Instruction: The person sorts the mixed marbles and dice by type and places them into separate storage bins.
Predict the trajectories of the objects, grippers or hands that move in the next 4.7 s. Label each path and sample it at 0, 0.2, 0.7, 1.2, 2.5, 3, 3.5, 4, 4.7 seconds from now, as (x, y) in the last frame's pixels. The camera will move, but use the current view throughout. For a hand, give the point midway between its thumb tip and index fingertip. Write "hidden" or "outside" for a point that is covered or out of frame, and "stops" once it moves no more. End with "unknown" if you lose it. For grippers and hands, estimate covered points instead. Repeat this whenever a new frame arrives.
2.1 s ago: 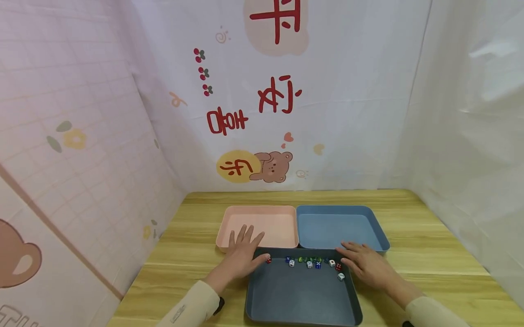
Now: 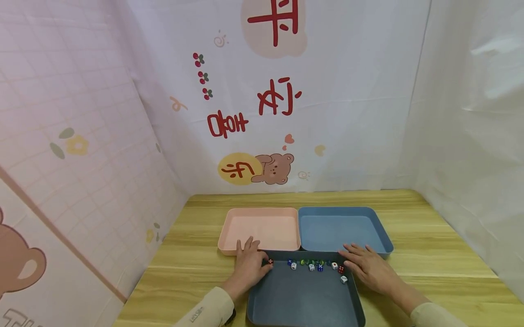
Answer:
red die: (271, 262) (271, 261) (271, 262) (269, 256) (260, 217) (261, 218) (261, 222) stops
left hand: (270, 267) (271, 267) (271, 266) (269, 260) (261, 221) stops

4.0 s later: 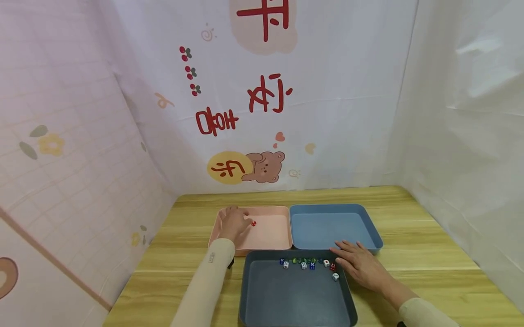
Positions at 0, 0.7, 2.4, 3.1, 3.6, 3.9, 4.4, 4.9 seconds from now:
left hand: (252, 219) (255, 220) (277, 256) (285, 267) stops

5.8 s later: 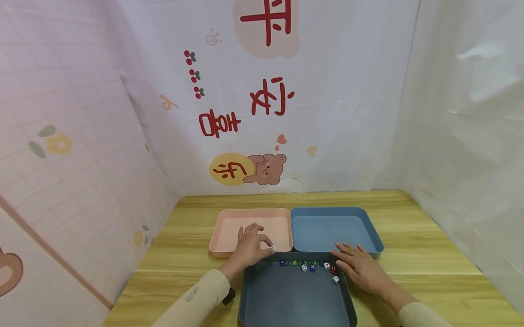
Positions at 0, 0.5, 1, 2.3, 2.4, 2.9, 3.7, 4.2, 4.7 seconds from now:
white die: (273, 248) (267, 240) (261, 235) (254, 224) (253, 225) (254, 225) (250, 232) stops
left hand: (273, 251) (268, 244) (262, 239) (254, 228) (254, 229) (255, 229) (251, 234) (248, 224) (252, 227)

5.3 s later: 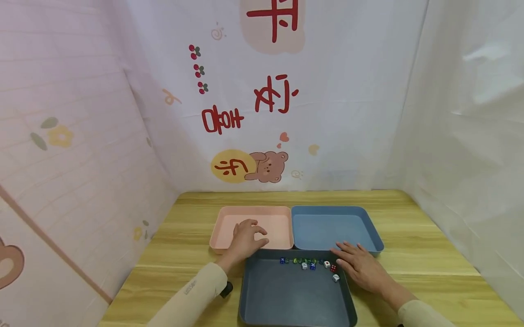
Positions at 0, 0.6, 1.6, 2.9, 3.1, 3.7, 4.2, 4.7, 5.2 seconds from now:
blue die: (282, 260) (282, 260) (282, 260) (283, 263) (283, 262) (280, 260) (274, 252) (273, 246) (272, 246)
left hand: (267, 239) (275, 254) (282, 264) (284, 267) (284, 266) (281, 263) (276, 255) (273, 251) (272, 249)

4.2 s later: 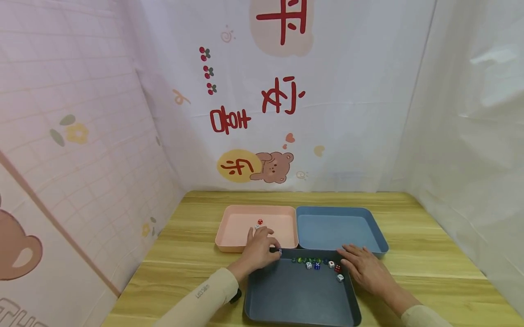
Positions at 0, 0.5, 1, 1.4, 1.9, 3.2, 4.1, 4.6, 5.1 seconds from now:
blue die: (279, 251) (278, 246) (277, 245) (277, 241) (270, 229) (254, 212) (254, 215) stops
left hand: (281, 254) (278, 250) (277, 248) (277, 244) (272, 232) (255, 216) (257, 219) (257, 216) (262, 219)

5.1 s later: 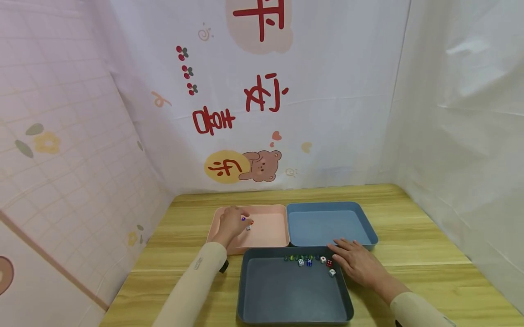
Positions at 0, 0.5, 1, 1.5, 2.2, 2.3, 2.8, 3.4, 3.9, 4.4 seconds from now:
left hand: (251, 220) (254, 227) (262, 233) (270, 235) (278, 241) (279, 243) (289, 248) (288, 258) stops
right hand: (333, 255) (332, 254) (331, 249) (324, 237) unknown

